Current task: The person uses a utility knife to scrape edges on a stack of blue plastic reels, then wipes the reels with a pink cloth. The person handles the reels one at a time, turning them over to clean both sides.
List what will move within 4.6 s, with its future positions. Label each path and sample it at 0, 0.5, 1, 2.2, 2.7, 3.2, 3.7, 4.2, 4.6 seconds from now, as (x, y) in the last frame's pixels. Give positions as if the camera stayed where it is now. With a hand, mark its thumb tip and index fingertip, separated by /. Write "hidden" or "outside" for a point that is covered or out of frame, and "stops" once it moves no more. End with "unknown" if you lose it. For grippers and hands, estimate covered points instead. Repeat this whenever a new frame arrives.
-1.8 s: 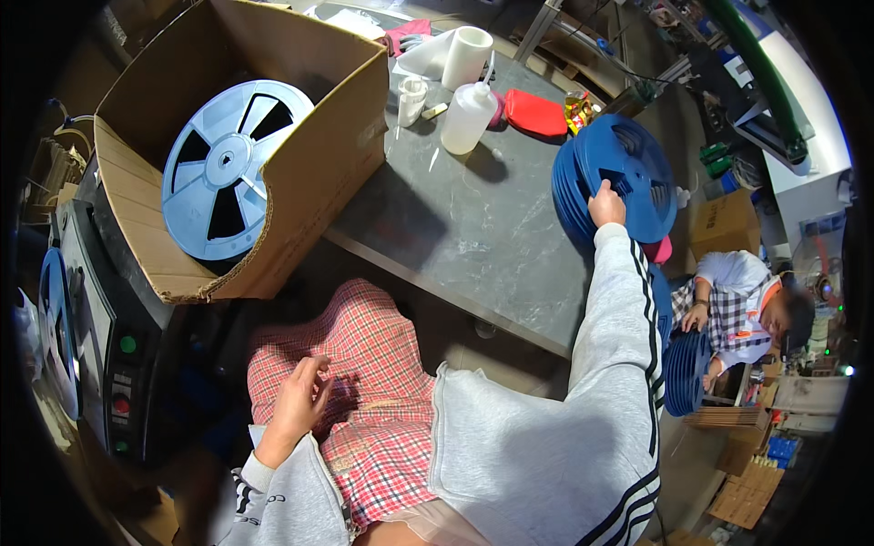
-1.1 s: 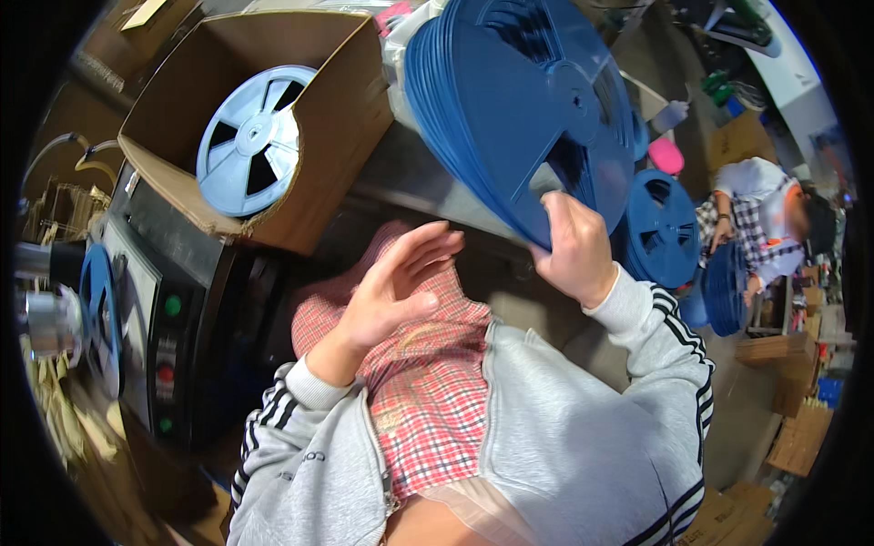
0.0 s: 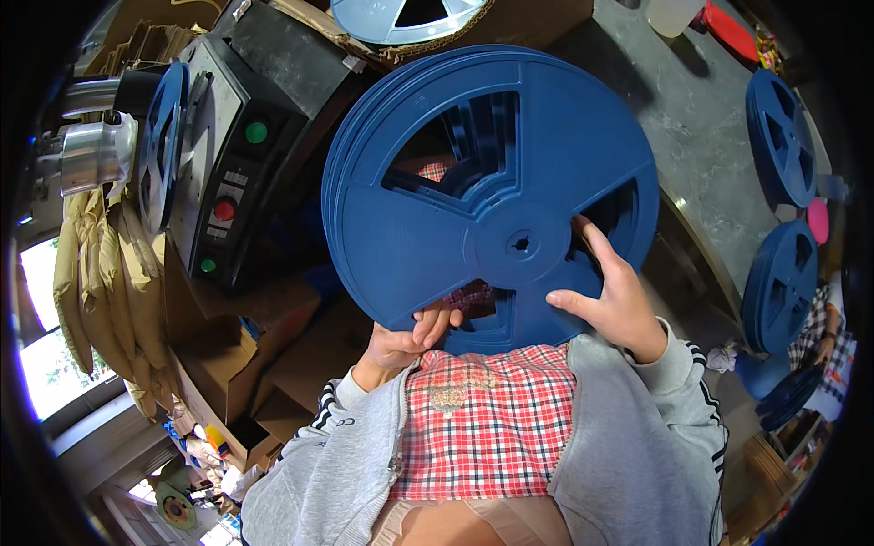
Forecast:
stack of blue plastic reels: (494, 212) (546, 187) (540, 190) (569, 206) (581, 200) (491, 140) (454, 148) (470, 136) (461, 141)
utility knife with taped handle: outside outside outside outside outside outside outside (629, 16) (607, 37)
left hand: (424, 340)/(419, 319) (469, 350)/(486, 318) (571, 300)/(569, 211) (613, 300)/(609, 227) (615, 279)/(622, 196) (437, 260)/(468, 176) (379, 274)/(402, 206) (398, 262)/(425, 196) (414, 254)/(445, 184)
right hand: (547, 301)/(579, 221) (583, 276)/(579, 245) (597, 242)/(595, 242) (625, 268)/(618, 121) (656, 221)/(654, 114) (624, 82)/(630, 69) (626, 24)/(622, 12) (610, 28)/(613, 29) (615, 49)/(622, 38)

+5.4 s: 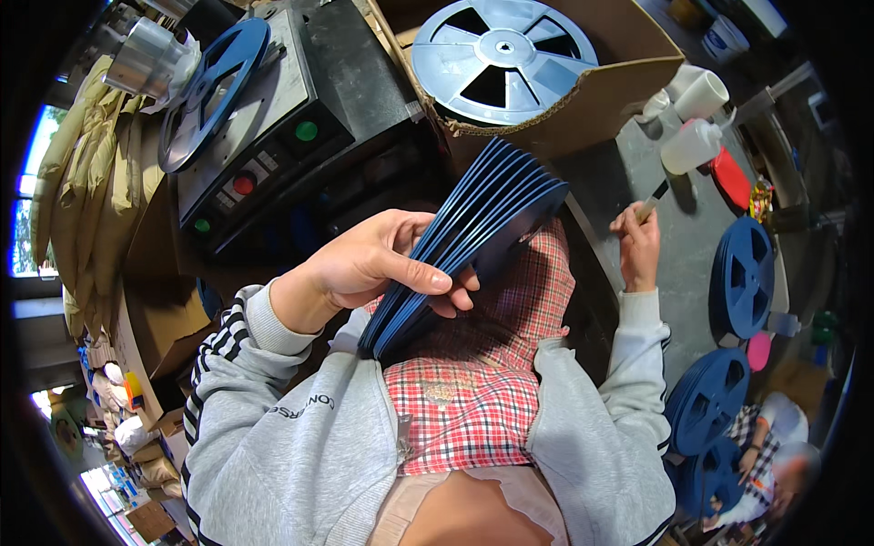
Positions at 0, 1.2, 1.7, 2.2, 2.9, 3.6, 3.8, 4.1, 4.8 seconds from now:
stack of blue plastic reels: (467, 243) (468, 277) (489, 280) (477, 283) (413, 250) (410, 252) (413, 253) stops
utility knife with taped handle: (650, 203) (555, 269) (578, 289) (560, 281) (548, 306) (363, 306) (376, 309) (372, 309) (396, 286)
left hand: (450, 283)/(472, 249) (388, 378)/(419, 339) (393, 337)/(437, 302) (373, 357)/(419, 317) (386, 301)/(424, 264) (379, 325)/(421, 276) (386, 324)/(425, 274) stops
right hand: (628, 208)/(631, 215) (489, 273)/(488, 238) (509, 281)/(503, 264) (494, 279)/(486, 262) (591, 278)/(557, 284) (469, 328)/(451, 276) (472, 335)/(454, 284) (467, 338)/(449, 290) (489, 318)/(474, 267)

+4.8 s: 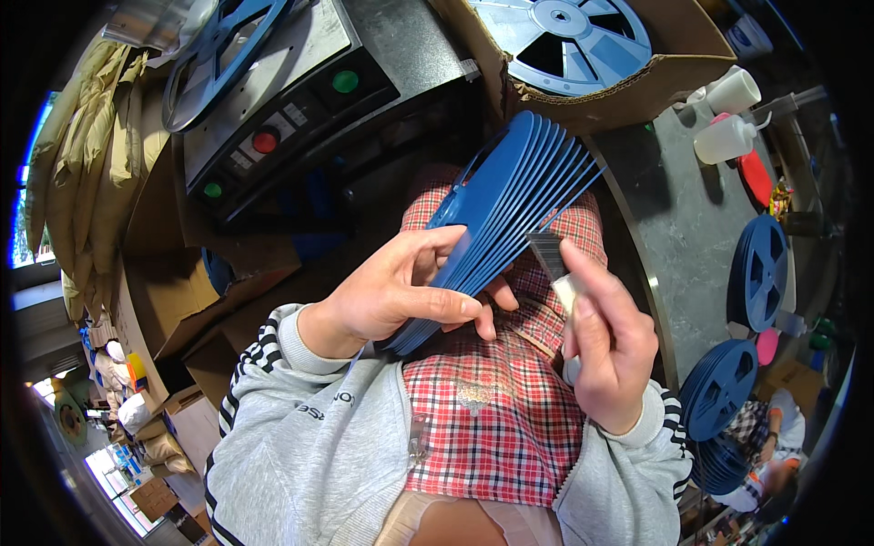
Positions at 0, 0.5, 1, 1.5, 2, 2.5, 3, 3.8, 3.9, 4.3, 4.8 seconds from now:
utility knife with taped handle: (560, 277) (553, 284) (535, 297) (547, 287) (553, 282) (549, 279) (525, 305) (512, 313) (523, 300) (540, 273) (515, 298)
right hand: (577, 303)/(567, 247) (577, 304)/(564, 247) (562, 320)/(547, 266) (566, 313)/(553, 257) (583, 301)/(570, 244) (572, 306)/(558, 251) (553, 321)/(532, 268) (546, 323)/(524, 271) (561, 319)/(539, 264) (572, 296)/(550, 237) (538, 324)/(519, 266)

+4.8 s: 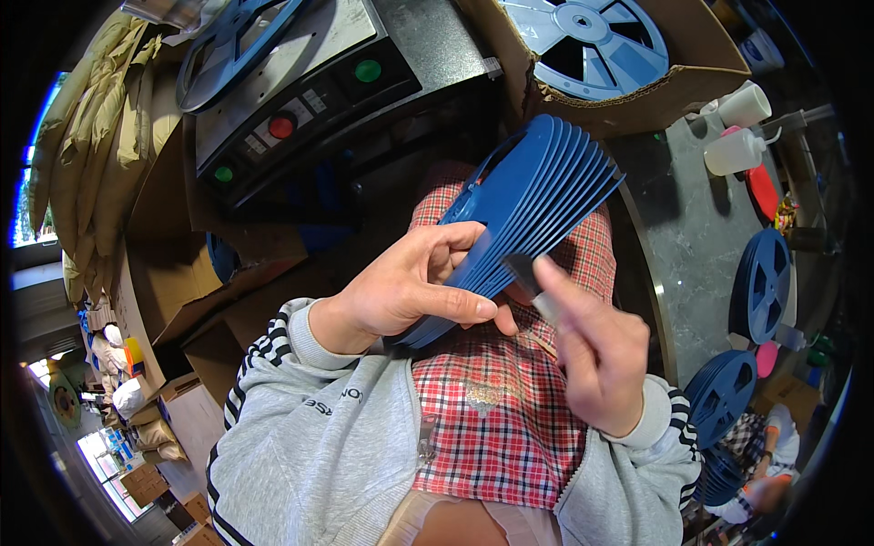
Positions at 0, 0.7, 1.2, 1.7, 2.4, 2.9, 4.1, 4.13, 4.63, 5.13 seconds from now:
utility knife with taped handle: (537, 293) (548, 286) (534, 295) (543, 276) (545, 268) (538, 271) (542, 259) (545, 256) (540, 262) (499, 338)
right hand: (556, 321)/(543, 261) (581, 304)/(559, 246) (572, 312)/(549, 253) (581, 296)/(557, 234) (575, 296)/(550, 233) (565, 302)/(540, 240) (574, 283)/(550, 217) (575, 284)/(551, 219) (571, 290)/(546, 229) (516, 345)/(509, 312)

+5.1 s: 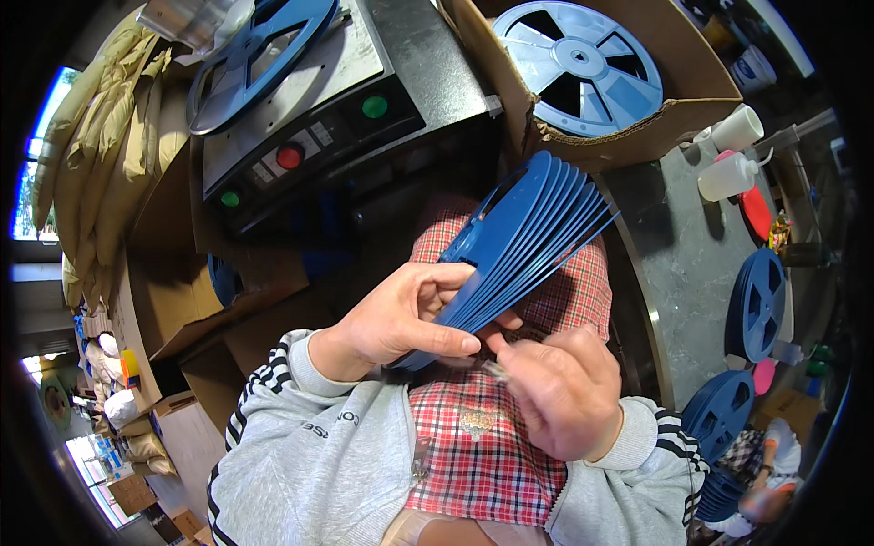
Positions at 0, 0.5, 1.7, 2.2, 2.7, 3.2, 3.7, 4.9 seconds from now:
stack of blue plastic reels: (516, 253) (531, 251) (516, 265) (515, 260) (517, 258) (505, 268) (461, 265) (437, 260)
utility knife with taped handle: (497, 370) hidden (515, 365) (522, 321) (524, 350) (605, 223) (567, 228) (503, 303)
left hand: (478, 355)/(506, 293) (475, 349)/(502, 295) (475, 361)/(504, 310) (476, 358)/(503, 309) (462, 362)/(490, 311) (413, 372)/(455, 315) (366, 367)/(407, 309) (355, 362)/(397, 300)
right hand: (513, 377)/(506, 347) (500, 371)/(510, 355) (523, 360)/(536, 355) (542, 323)/(545, 320) (536, 348)/(546, 342) (612, 236)/(600, 230) (574, 223)/(561, 220) (511, 289)/(495, 286)

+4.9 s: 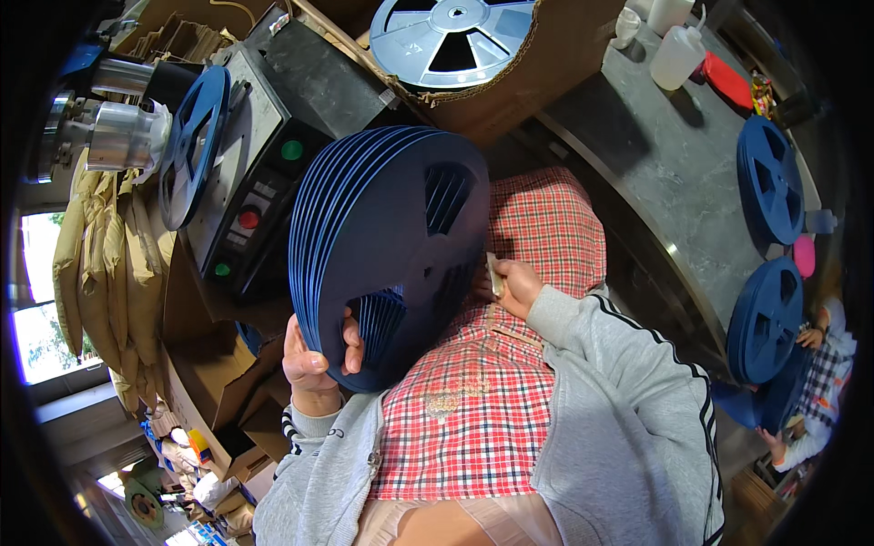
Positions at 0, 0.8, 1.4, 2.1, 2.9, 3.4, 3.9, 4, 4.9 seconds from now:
stack of blue plastic reels: (393, 257) (389, 243) (385, 291) (434, 254) (469, 269) (480, 258) (477, 232) (457, 222) (425, 263)
utility knife with taped handle: (493, 273) (585, 225) (573, 236) (555, 252) (553, 252) (492, 298) (492, 322) (567, 339) (527, 258)
left hand: (319, 366)/(342, 304) (388, 371)/(407, 312) (417, 412)/(433, 377) (399, 392)/(414, 358) (371, 393)/(406, 340) (458, 243)/(493, 244) (436, 269)/(469, 233) (414, 281)/(451, 233) (389, 371)/(412, 312)
right hand: (495, 257)/(479, 260) (566, 198)/(570, 230) (633, 157)/(588, 162) (574, 201)/(504, 188) (501, 270)/(482, 252) (425, 334)/(432, 307) (448, 346)/(439, 318) (518, 310)/(492, 282) (505, 217)/(467, 175)

